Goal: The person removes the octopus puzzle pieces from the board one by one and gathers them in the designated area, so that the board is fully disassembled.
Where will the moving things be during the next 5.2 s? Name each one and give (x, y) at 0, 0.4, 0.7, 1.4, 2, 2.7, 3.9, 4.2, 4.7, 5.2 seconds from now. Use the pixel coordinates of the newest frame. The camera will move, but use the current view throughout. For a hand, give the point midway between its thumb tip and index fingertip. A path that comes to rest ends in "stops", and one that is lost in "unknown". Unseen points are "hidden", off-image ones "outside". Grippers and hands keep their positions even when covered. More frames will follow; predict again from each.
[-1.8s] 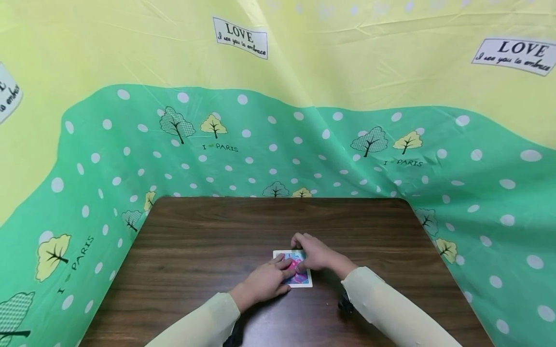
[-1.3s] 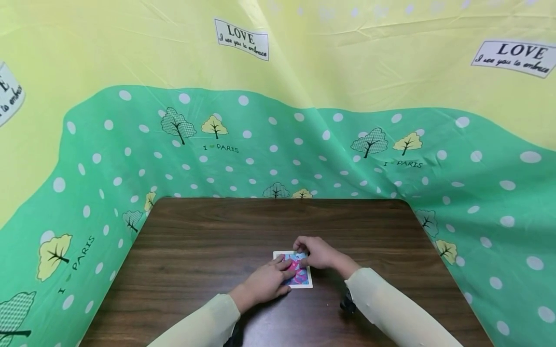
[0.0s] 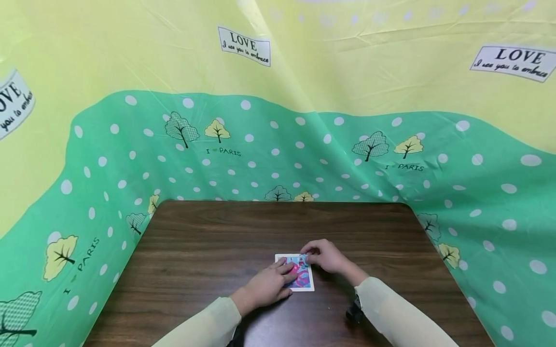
blue corner puzzle piece with pink tentacle: (308, 258) (325, 258) (342, 256) (357, 257) (357, 258) hidden (357, 257) stops
right hand: (313, 257) (334, 255) (351, 253) (367, 255) (367, 256) (336, 256) (302, 262) stops

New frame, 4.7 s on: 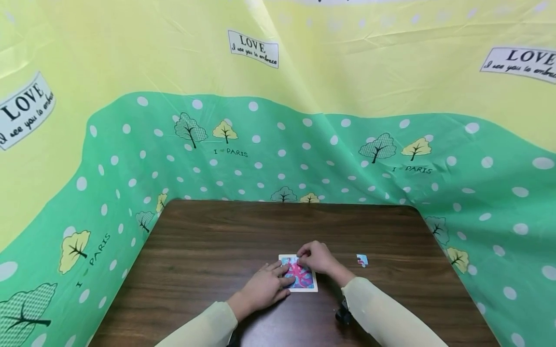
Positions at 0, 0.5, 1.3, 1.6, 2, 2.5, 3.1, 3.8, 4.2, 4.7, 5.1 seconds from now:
blue edge puzzle piece with pink octopus head: (295, 261) (295, 260) (311, 254) (327, 253) (338, 255) (343, 258) (344, 259) hidden hidden (345, 259) (345, 259)
right hand: (306, 261) (307, 260) (324, 254) (340, 253) (350, 254) (357, 257) (357, 257) (343, 255) (319, 257) (301, 261) (296, 263)

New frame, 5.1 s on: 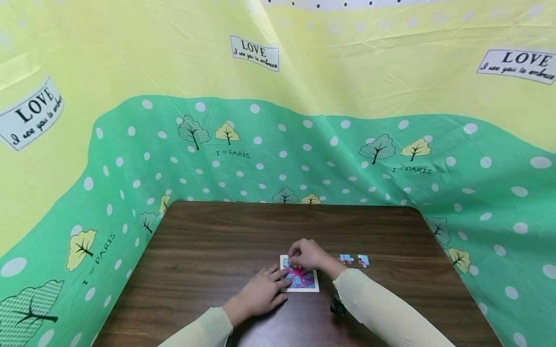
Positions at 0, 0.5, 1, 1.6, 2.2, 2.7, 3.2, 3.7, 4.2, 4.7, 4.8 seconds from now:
light blue corner puzzle piece: (288, 261) (288, 261) (288, 261) (288, 261) (288, 261) (288, 261) (292, 257) (304, 255) (321, 256) (328, 256) (328, 257)
right hand: (297, 263) (296, 263) (296, 260) (297, 262) (297, 260) (298, 261) (301, 256) (315, 253) (333, 253) (341, 255) (341, 255)

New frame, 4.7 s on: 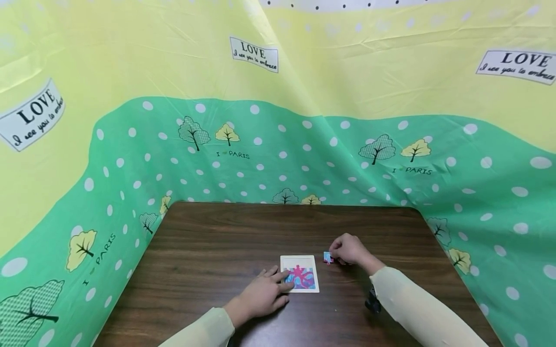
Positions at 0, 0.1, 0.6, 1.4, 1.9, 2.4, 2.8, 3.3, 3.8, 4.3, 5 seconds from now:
right hand: (341, 255) (341, 256) (340, 256) (331, 259) (318, 267) (314, 273) (314, 276) (316, 275) (316, 273) (317, 272) (322, 265)

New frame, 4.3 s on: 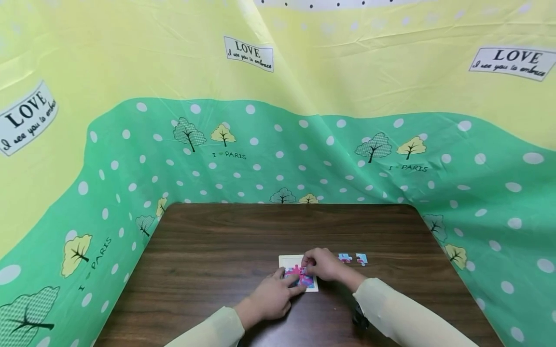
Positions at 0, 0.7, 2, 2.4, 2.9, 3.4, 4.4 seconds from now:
pink and blue edge puzzle piece: (307, 271) (312, 266) (364, 276) stops
left hand: (307, 296) (307, 296) (309, 299) (309, 298) (305, 298) (298, 297) (296, 298)
right hand: (315, 271) (321, 264) (375, 275) (374, 274) (375, 276) (374, 275) (311, 268)

